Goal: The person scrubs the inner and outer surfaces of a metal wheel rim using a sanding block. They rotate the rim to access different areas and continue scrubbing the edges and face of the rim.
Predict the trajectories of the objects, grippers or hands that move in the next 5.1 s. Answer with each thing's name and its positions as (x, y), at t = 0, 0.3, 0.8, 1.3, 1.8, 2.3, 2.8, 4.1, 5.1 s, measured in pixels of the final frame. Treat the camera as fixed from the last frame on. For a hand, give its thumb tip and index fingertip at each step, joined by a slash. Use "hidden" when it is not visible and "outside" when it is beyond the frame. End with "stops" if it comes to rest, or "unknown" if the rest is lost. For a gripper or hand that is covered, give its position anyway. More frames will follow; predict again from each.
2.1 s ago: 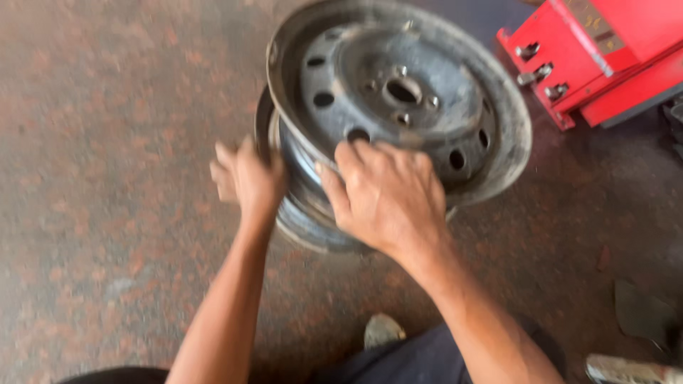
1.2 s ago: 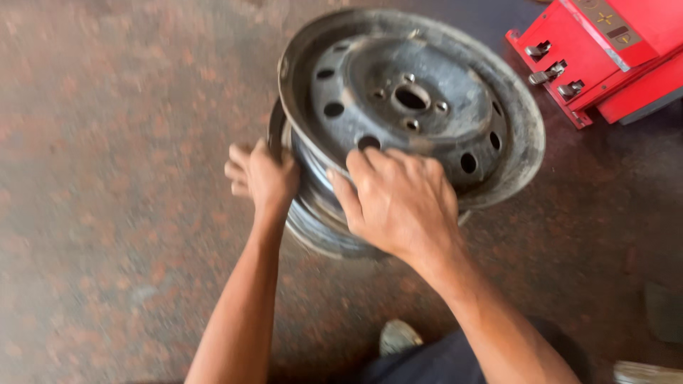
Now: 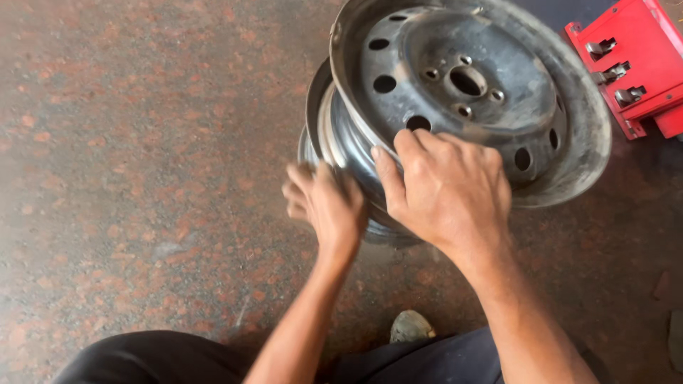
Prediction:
dark steel wheel rim with round holes: (457, 105) (459, 107) (451, 108) (459, 111) (453, 117) (441, 125) (439, 127) (456, 124) (452, 124)
small dark sanding block: (338, 176) (352, 197) (341, 188) (302, 182) (322, 185) (315, 179) (317, 176) (307, 133) (311, 134)
left hand: (339, 176)/(328, 168) (351, 188)/(337, 189) (353, 190)/(332, 186) (313, 176)/(304, 175) (333, 178)/(324, 191) (314, 170)/(326, 170) (320, 174)/(317, 175) (316, 136)/(317, 140) (315, 137)/(310, 137)
right hand: (382, 148)/(410, 162) (384, 148)/(411, 164) (379, 151)/(407, 163) (386, 156)/(413, 171) (380, 169)/(407, 163) (356, 122)/(385, 140) (378, 196)/(392, 192) (367, 174)/(403, 181) (368, 170)/(399, 177)

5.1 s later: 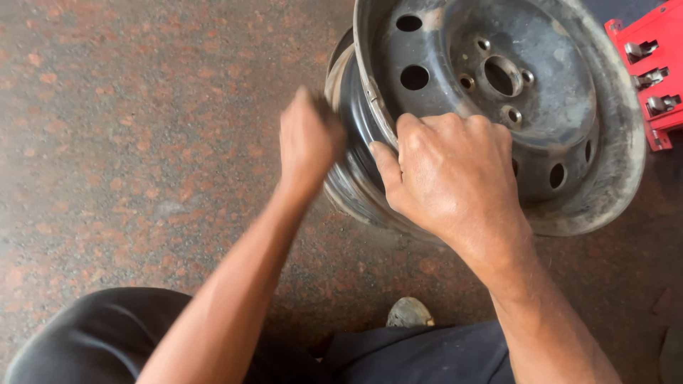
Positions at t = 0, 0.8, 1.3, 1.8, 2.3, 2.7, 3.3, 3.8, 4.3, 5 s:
dark steel wheel rim with round holes: (487, 105) (479, 107) (473, 105) (479, 100) (482, 107) (481, 111) (479, 121) (492, 118) (482, 111) (480, 106)
small dark sanding block: (321, 103) (325, 76) (330, 130) (322, 81) (319, 99) (324, 135) (321, 112) (358, 180) (315, 120) (315, 96)
left hand: (326, 107)/(321, 107) (327, 90)/(321, 87) (327, 116)/(322, 113) (328, 85)/(325, 88) (324, 96)/(324, 103) (327, 123)/(326, 129) (329, 118)/(322, 123) (362, 169)/(358, 160) (328, 133)/(313, 132) (328, 110)/(317, 116)
right hand: (381, 150)/(415, 161) (386, 140)/(412, 157) (391, 141)/(418, 151) (397, 150)/(426, 171) (402, 198)/(419, 197) (409, 192)/(426, 195) (408, 201)/(433, 207) (434, 191)/(456, 196) (414, 180)/(439, 189) (416, 179)/(442, 187)

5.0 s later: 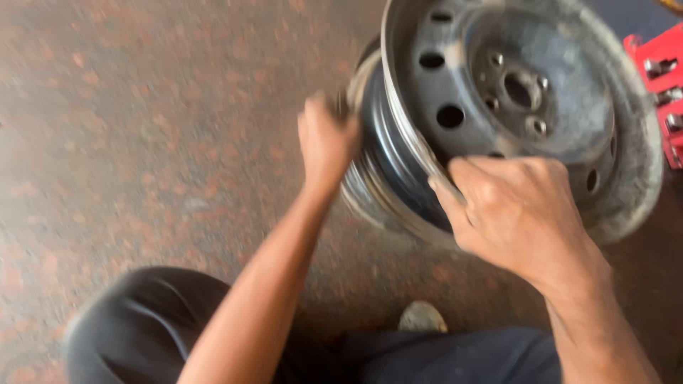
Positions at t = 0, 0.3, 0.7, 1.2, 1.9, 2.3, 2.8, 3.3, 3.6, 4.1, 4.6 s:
dark steel wheel rim with round holes: (504, 113) (488, 112) (478, 110) (477, 112) (491, 111) (493, 107) (501, 119) (503, 117) (503, 116) (502, 118) (490, 110)
small dark sanding block: (338, 105) (337, 91) (337, 123) (339, 121) (337, 125) (343, 133) (361, 176) (340, 141) (335, 141) (349, 170) (343, 116)
left hand: (350, 118)/(339, 124) (345, 101)/(333, 107) (347, 125)/(338, 133) (349, 125)/(342, 127) (353, 127)/(320, 113) (360, 146)/(334, 148) (371, 162)/(343, 165) (359, 151)/(332, 154) (354, 152)/(330, 159) (361, 156)/(341, 163) (347, 120)/(331, 124)
right hand: (439, 184)/(465, 192) (442, 195)/(476, 204) (420, 166)/(457, 149) (411, 139)/(437, 144) (412, 140)/(427, 143) (410, 144)/(430, 144) (408, 143)/(426, 144) (410, 143)/(425, 145) (406, 140)/(424, 141) (410, 143)/(430, 145) (412, 138)/(434, 144)

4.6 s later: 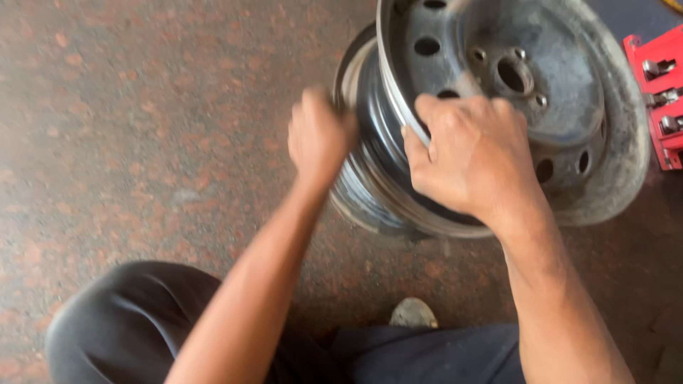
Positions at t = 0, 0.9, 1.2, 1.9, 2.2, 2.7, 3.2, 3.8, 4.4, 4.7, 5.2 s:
dark steel wheel rim with round holes: (492, 102) (470, 102) (465, 106) (495, 103) (500, 106) (511, 112) (510, 109) (513, 101) (512, 99) (509, 104) (506, 103)
small dark sanding block: (340, 105) (338, 130) (341, 125) (338, 137) (337, 133) (344, 148) (339, 119) (337, 88) (338, 120) (344, 142) (342, 131)
left hand: (345, 109)/(328, 113) (347, 134)/(334, 138) (343, 123)/(335, 124) (341, 134)/(333, 133) (347, 136)/(339, 136) (353, 143)/(330, 137) (345, 127)/(332, 122) (344, 104)/(336, 111) (342, 117)/(338, 122) (352, 144)/(342, 145) (350, 130)/(318, 111)
right hand: (412, 128)/(433, 135) (394, 93)/(416, 116) (421, 157)/(441, 164) (422, 151)/(436, 159) (423, 158)/(430, 154) (432, 157)/(438, 161) (429, 157)/(439, 161) (431, 157)/(435, 158) (432, 153)/(435, 153) (429, 156)/(434, 154) (430, 151)/(441, 155)

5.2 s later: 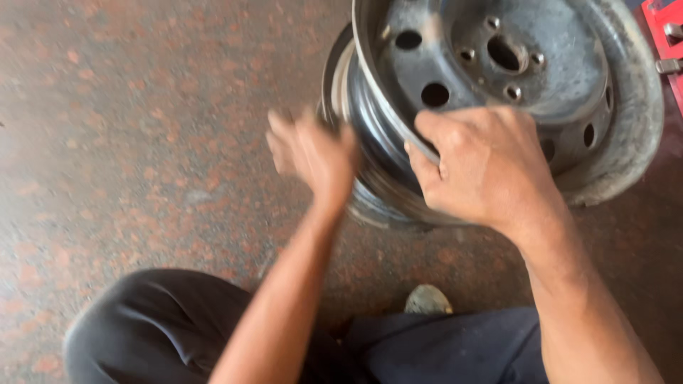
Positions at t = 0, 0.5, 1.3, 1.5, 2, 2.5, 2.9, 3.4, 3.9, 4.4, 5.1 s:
dark steel wheel rim with round holes: (491, 85) (477, 92) (474, 77) (471, 83) (477, 78) (461, 80) (464, 80) (490, 74) (485, 70) (488, 74) (487, 76)
small dark sanding block: (332, 126) (333, 132) (330, 134) (326, 97) (324, 115) (325, 126) (329, 97) (334, 123) (328, 69) (330, 112) (328, 106)
left hand: (341, 124)/(306, 108) (338, 132)/(323, 116) (341, 140)/(334, 140) (333, 97)/(324, 95) (336, 111)/(327, 120) (338, 128)/(326, 126) (335, 98)/(329, 96) (344, 120)/(332, 120) (331, 78)/(325, 76) (335, 106)/(330, 106) (334, 105)/(328, 102)
right hand: (417, 141)/(429, 144) (405, 147)/(427, 149) (400, 132)/(425, 133) (400, 134)/(427, 135) (395, 138)/(420, 131) (388, 97)/(405, 98) (411, 148)/(426, 139) (417, 143)/(421, 129) (411, 142)/(421, 132) (413, 145)/(420, 132) (412, 148)/(418, 136)

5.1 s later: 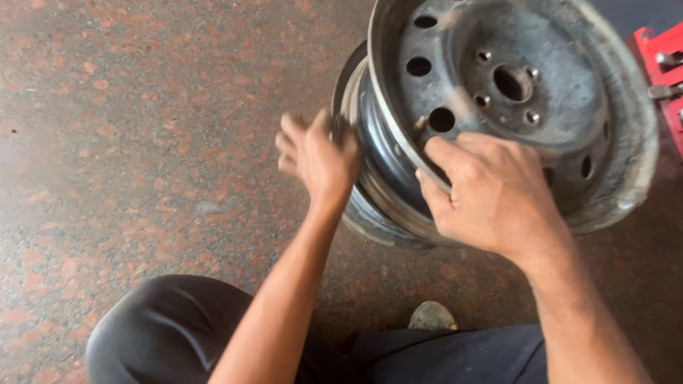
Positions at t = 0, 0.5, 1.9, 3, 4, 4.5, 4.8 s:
dark steel wheel rim with round holes: (495, 111) (494, 119) (488, 107) (480, 117) (481, 112) (484, 117) (489, 114)
small dark sanding block: (338, 129) (337, 92) (326, 89) (329, 113) (336, 139) (329, 97) (328, 110)
left hand: (344, 128)/(339, 125) (342, 101)/(333, 98) (333, 104)/(323, 103) (337, 115)/(329, 118) (342, 141)/(335, 135) (332, 105)/(325, 103) (335, 115)/(327, 112)
right hand: (424, 173)/(429, 162) (407, 174)/(426, 147) (395, 108)/(387, 80) (393, 71)/(461, 46) (423, 119)/(463, 42) (422, 126)/(460, 42) (427, 121)/(462, 35)

